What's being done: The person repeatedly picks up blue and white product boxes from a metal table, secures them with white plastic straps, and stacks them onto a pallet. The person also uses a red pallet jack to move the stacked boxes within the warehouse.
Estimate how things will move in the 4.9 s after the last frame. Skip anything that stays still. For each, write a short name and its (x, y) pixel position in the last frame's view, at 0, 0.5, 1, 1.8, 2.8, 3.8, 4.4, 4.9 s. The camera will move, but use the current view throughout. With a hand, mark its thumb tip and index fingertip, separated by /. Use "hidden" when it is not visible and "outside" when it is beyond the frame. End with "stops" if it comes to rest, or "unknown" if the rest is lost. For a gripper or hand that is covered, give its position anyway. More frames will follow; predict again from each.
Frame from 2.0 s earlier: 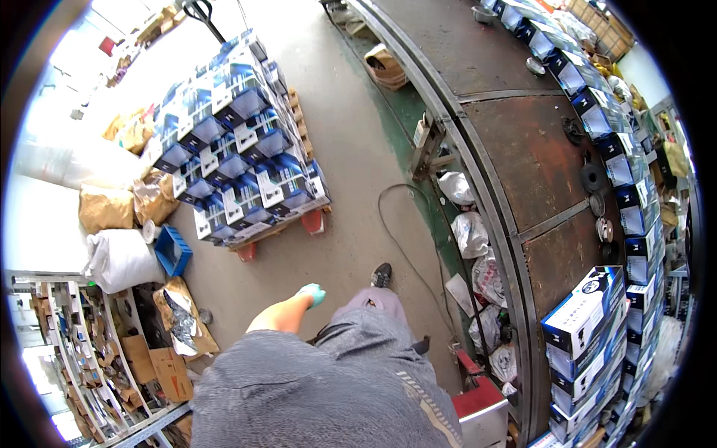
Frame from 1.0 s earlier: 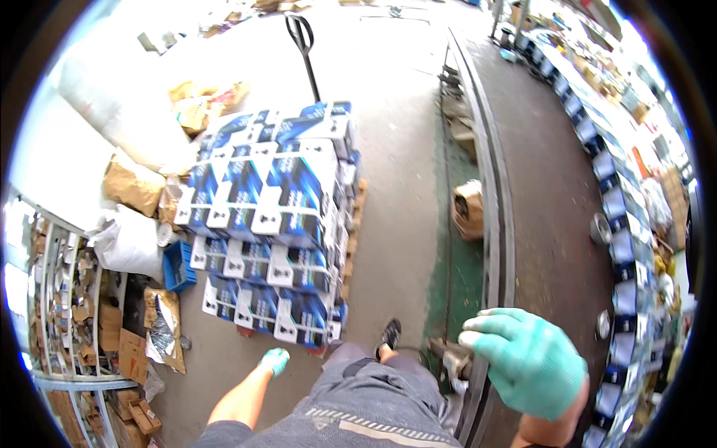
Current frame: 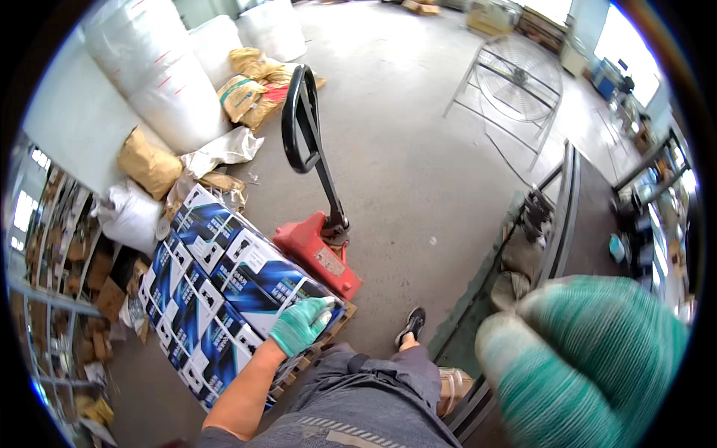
red pallet jack with black handle: (325, 237) (325, 237) (315, 231) (311, 234) (293, 250) (303, 249) (295, 257) (203, 422)
wooden pallet stacked with blue and white boxes: (230, 297) (230, 297) (230, 297) (223, 284) (223, 296) (230, 297) (208, 305) (205, 311)
left hand: (324, 314)/(327, 301) (286, 171)/(270, 158) (288, 131)/(279, 147) (327, 132)/(329, 128) (315, 167)/(317, 164) (339, 128)/(332, 141) (349, 162)/(328, 164) (408, 394)/(403, 401)
right hand: (469, 363)/(404, 344) (510, 75)/(477, 58) (326, 57)/(316, 54) (266, 76)/(266, 93) (269, 107)/(270, 125) (258, 112)/(264, 123) (297, 113)/(297, 114) (262, 276)/(243, 283)

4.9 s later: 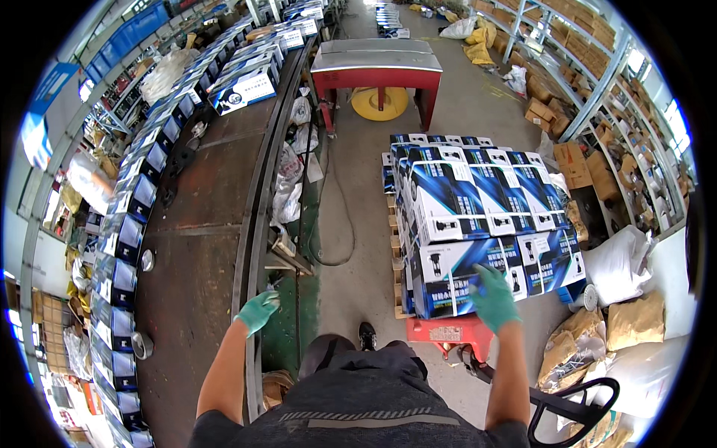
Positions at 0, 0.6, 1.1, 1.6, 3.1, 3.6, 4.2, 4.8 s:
blue and white product box: (243, 92) (243, 92) (243, 92) (243, 92) (279, 110) (304, 91) (362, 47) (361, 50)
left hand: (279, 303)/(279, 294) (278, 194)/(281, 193) (246, 162)/(245, 164) (210, 108)/(200, 114) (221, 145)/(231, 151) (256, 101)/(260, 109) (345, 68)/(330, 74) (350, 61)/(341, 64)
right hand: (476, 292)/(483, 270) (422, 263)/(435, 248) (428, 258)/(434, 255) (414, 113)/(420, 118) (307, 87)/(304, 94) (339, 79)/(333, 88) (381, 40)/(383, 40) (380, 55)/(383, 59)

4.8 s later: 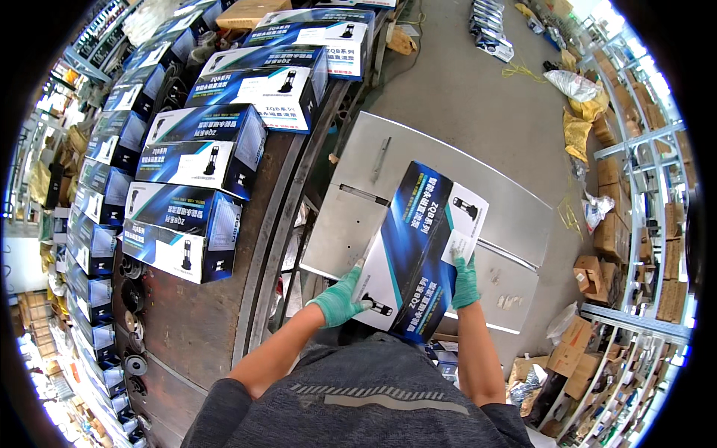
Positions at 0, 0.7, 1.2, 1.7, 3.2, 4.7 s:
blue and white product box: (419, 252) (405, 248) (405, 248) (485, 268) (399, 247) (404, 245)
white plastic strap: hidden hidden (495, 247) (555, 245) (356, 137) (413, 192)
left hand: (372, 305)/(358, 260) (347, 303)/(334, 261) (334, 299)/(344, 254) (450, 279)/(465, 273) (305, 152)/(322, 157) (341, 250)/(344, 235)
right hand: (454, 250)/(456, 239) (441, 248)/(446, 237) (508, 264)/(509, 250) (556, 236)/(556, 230) (454, 199)/(470, 204) (454, 202)/(466, 207)

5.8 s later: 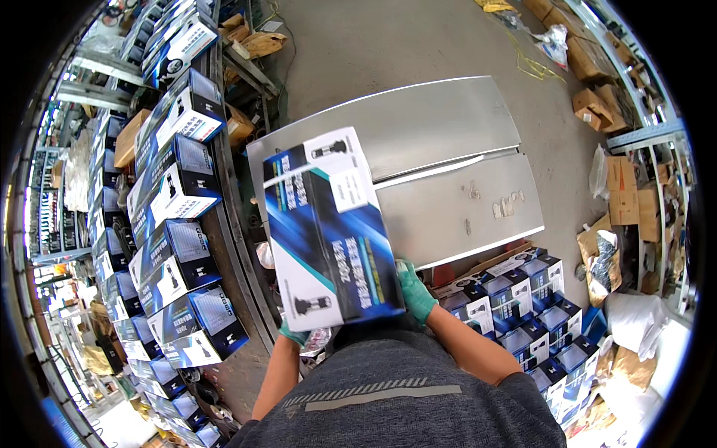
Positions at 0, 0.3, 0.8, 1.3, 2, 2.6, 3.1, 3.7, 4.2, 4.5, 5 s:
blue and white product box: (330, 230) (318, 168) (324, 146) (317, 148) (289, 172) (313, 150) (316, 148) (320, 146) (319, 146) (321, 145) (314, 146)
white plastic strap: (305, 169) (303, 106) (305, 95) (302, 94) (263, 131) (287, 98) (290, 98) (293, 97) (292, 97) (295, 98) (288, 99)
white plastic strap: (431, 171) (431, 171) (431, 171) (455, 161) (197, 211) (209, 223) (232, 194) (259, 187) (311, 196) stops
left hand: (300, 290)/(314, 283) (271, 231)/(292, 224) (278, 220)/(276, 222) (277, 218)/(260, 213) (296, 195)/(300, 181) (151, 259)/(148, 257) (234, 220)/(247, 213) (261, 207)/(270, 201) (297, 212)/(297, 194) (295, 205)/(290, 190) (296, 194)/(274, 184)
right hand: (396, 265)/(391, 261) (373, 213)/(370, 208) (426, 181)/(428, 170) (524, 145)/(521, 148) (292, 180)/(249, 159) (343, 157)/(370, 132) (353, 157)/(378, 133) (355, 156)/(381, 136) (358, 156)/(382, 136) (358, 159)/(382, 137) (352, 163)/(375, 137)

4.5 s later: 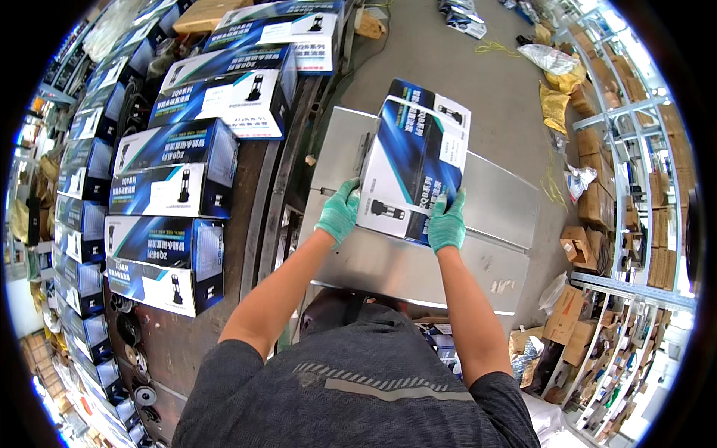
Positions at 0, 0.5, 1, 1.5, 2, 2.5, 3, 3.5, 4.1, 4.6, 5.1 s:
blue and white product box: (413, 162) (413, 161) (409, 164) (425, 194) (418, 271) (400, 275) (413, 389) outside outside stops
white plastic strap: (426, 112) (424, 110) (423, 109) (456, 151) (434, 285) (403, 294) (416, 393) outside stops
white plastic strap: (398, 204) (400, 205) (406, 210) (396, 236) (385, 230) (383, 221) (399, 360) outside outside stops
left hand: (357, 196)/(357, 179) (373, 190)/(356, 167) (367, 191)/(353, 168) (363, 195)/(354, 171) (412, 171)/(408, 171) (431, 178)/(421, 196) (447, 290)/(435, 298) outside outside/(520, 444) outside/(518, 443) outside/(519, 446)
right hand: (441, 196)/(461, 190) (433, 196)/(457, 187) (443, 120)/(457, 101) (475, 155)/(480, 154) (449, 312)/(442, 309) (412, 328)/(403, 313) (419, 426)/(417, 417) outside outside stops

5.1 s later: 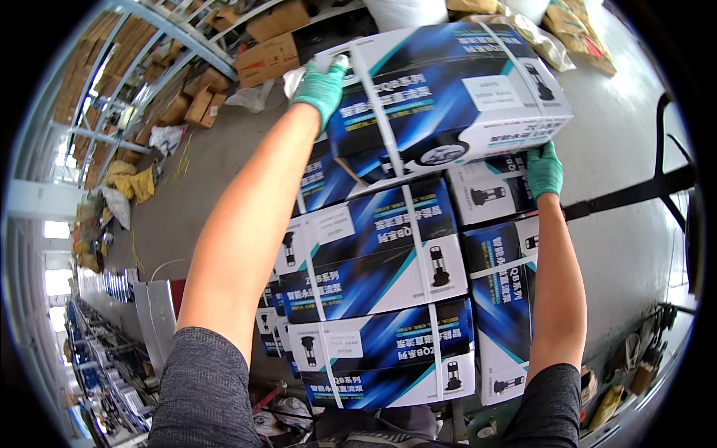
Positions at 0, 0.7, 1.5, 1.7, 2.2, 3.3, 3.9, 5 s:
white plastic strap: (378, 112) (418, 85) hidden hidden hidden hidden hidden hidden
left hand: (347, 60)/(321, 59) (277, 425)/(278, 421) outside outside outside outside outside outside
right hand: (532, 146)/(538, 140) (494, 238)/(497, 215) (294, 349)/(296, 331) (264, 338)/(273, 334) (191, 386)/(196, 386) (199, 445)/(202, 442) outside (221, 434)/(230, 433)

